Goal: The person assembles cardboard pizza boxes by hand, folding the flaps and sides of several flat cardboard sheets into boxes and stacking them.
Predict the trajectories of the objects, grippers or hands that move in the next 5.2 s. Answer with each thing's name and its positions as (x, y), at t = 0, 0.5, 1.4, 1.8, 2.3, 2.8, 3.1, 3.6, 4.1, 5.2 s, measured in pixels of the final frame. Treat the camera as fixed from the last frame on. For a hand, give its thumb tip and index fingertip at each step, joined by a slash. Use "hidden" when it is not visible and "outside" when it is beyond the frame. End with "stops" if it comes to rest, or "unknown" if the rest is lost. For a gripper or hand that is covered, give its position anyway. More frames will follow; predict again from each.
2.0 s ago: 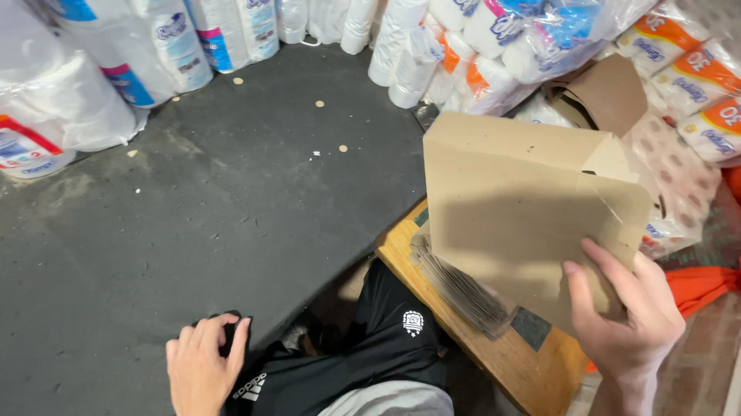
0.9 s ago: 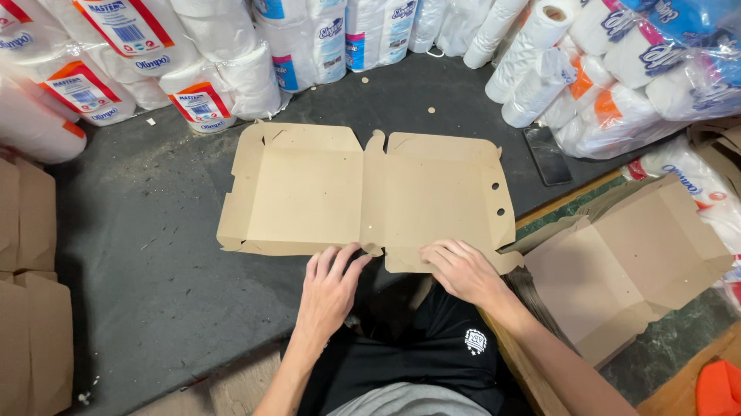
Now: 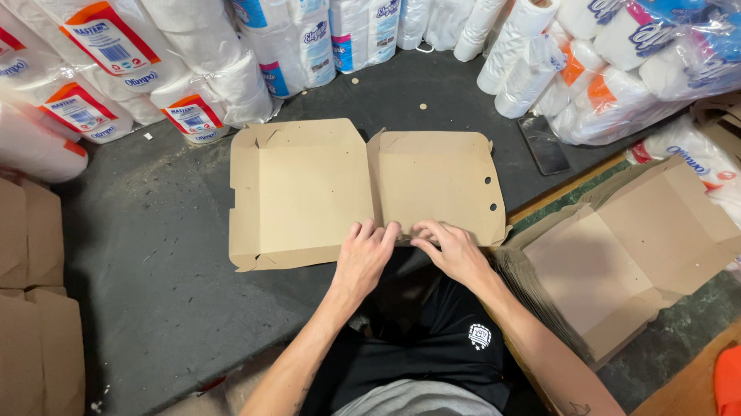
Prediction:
brown cardboard pizza box: (370, 194) (374, 189) (385, 187) (382, 185) (354, 212) (352, 203) (351, 192) (314, 196) (314, 195) (304, 199)
left hand: (379, 242)/(390, 239) (383, 248)/(391, 232) (268, 291)/(276, 284) (300, 271)/(296, 269) (292, 267)/(285, 260) (283, 279)/(305, 265) (357, 273)/(346, 264) (373, 253)/(360, 247) (376, 248)/(362, 246) (368, 250)/(362, 253)
right hand: (417, 243)/(413, 233) (416, 240)/(414, 236) (324, 269)/(327, 263) (324, 265)/(323, 258) (322, 307)/(312, 311) (452, 242)/(444, 244) (399, 299)/(393, 263) (446, 263)/(433, 239) (428, 253)/(426, 244) (411, 248)/(398, 229)

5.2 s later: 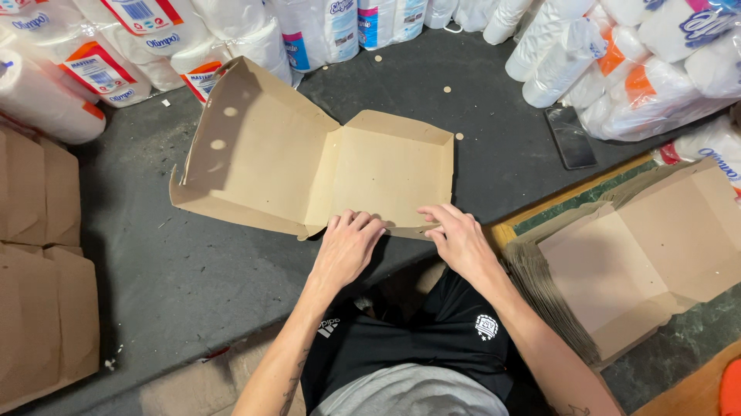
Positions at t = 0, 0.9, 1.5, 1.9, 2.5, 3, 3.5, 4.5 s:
brown cardboard pizza box: (324, 176) (333, 173) (316, 169) (319, 169) (314, 148) (314, 148) (316, 153) (311, 155)
left hand: (386, 232)/(379, 235) (295, 237)/(300, 236) (294, 241)/(301, 231) (227, 276)/(228, 265) (370, 265)/(373, 258) (373, 254)/(365, 241) (274, 286)/(279, 278) (297, 281)/(304, 276)
right hand: (429, 233)/(417, 213) (346, 230)/(351, 229) (318, 228)/(323, 229) (348, 247)/(369, 225) (378, 243)/(368, 239) (406, 240)/(402, 236) (393, 247)/(389, 247) (395, 247)/(389, 246)

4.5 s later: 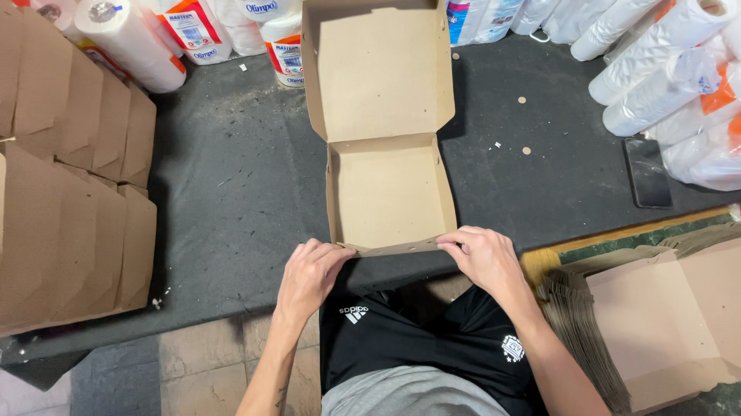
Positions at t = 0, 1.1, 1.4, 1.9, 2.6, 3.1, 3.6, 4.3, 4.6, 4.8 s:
brown cardboard pizza box: (382, 139) (398, 189) (391, 195) (387, 197) outside outside hidden hidden hidden hidden
brown cardboard pizza box: (681, 312) (681, 312) (681, 312) (681, 312) (681, 312) (681, 312) (681, 312) (681, 312) (712, 311) (719, 314)
left hand: (344, 260)/(352, 256) (329, 253)/(335, 243) (323, 232)/(325, 226) (344, 255)/(321, 223) outside outside (183, 267)/(187, 293) (388, 264)/(380, 267) stops
right hand: (446, 246)/(440, 244) (465, 192)/(461, 175) (450, 189)/(453, 175) (438, 217)/(442, 179) (417, 217)/(417, 211) (411, 225)/(410, 223) (499, 266)/(501, 274) (615, 268)/(624, 276) (622, 283)/(658, 276) (658, 301)/(668, 276)

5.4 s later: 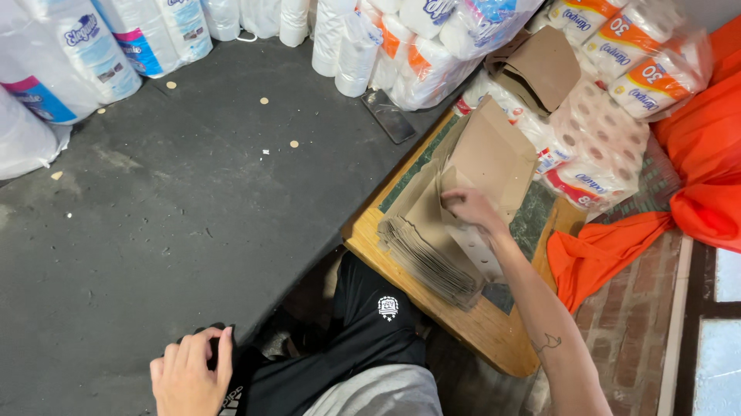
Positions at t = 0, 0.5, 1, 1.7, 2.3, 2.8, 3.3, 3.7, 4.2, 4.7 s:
brown cardboard pizza box: (484, 185) (486, 189) (544, 183) (380, 167) (191, 260) (194, 258) (197, 247) (196, 243) (248, 208) (239, 209)
left hand: (225, 330)/(218, 343) (227, 330)/(221, 338) (224, 331)/(220, 341) (225, 337)/(220, 346) (217, 348)/(212, 328) (224, 309)/(234, 302) (242, 289)/(250, 292) (247, 283)/(251, 284) (199, 342)/(188, 327) (138, 389)/(150, 371)
right hand: (456, 210)/(442, 196) (431, 218)/(449, 178) (540, 168)/(536, 144) (470, 356)/(480, 325) (329, 285)/(344, 271) (277, 273)/(275, 266) (281, 269)/(277, 266) (279, 273)/(265, 273) (309, 227)/(303, 233) (210, 323)/(204, 307)

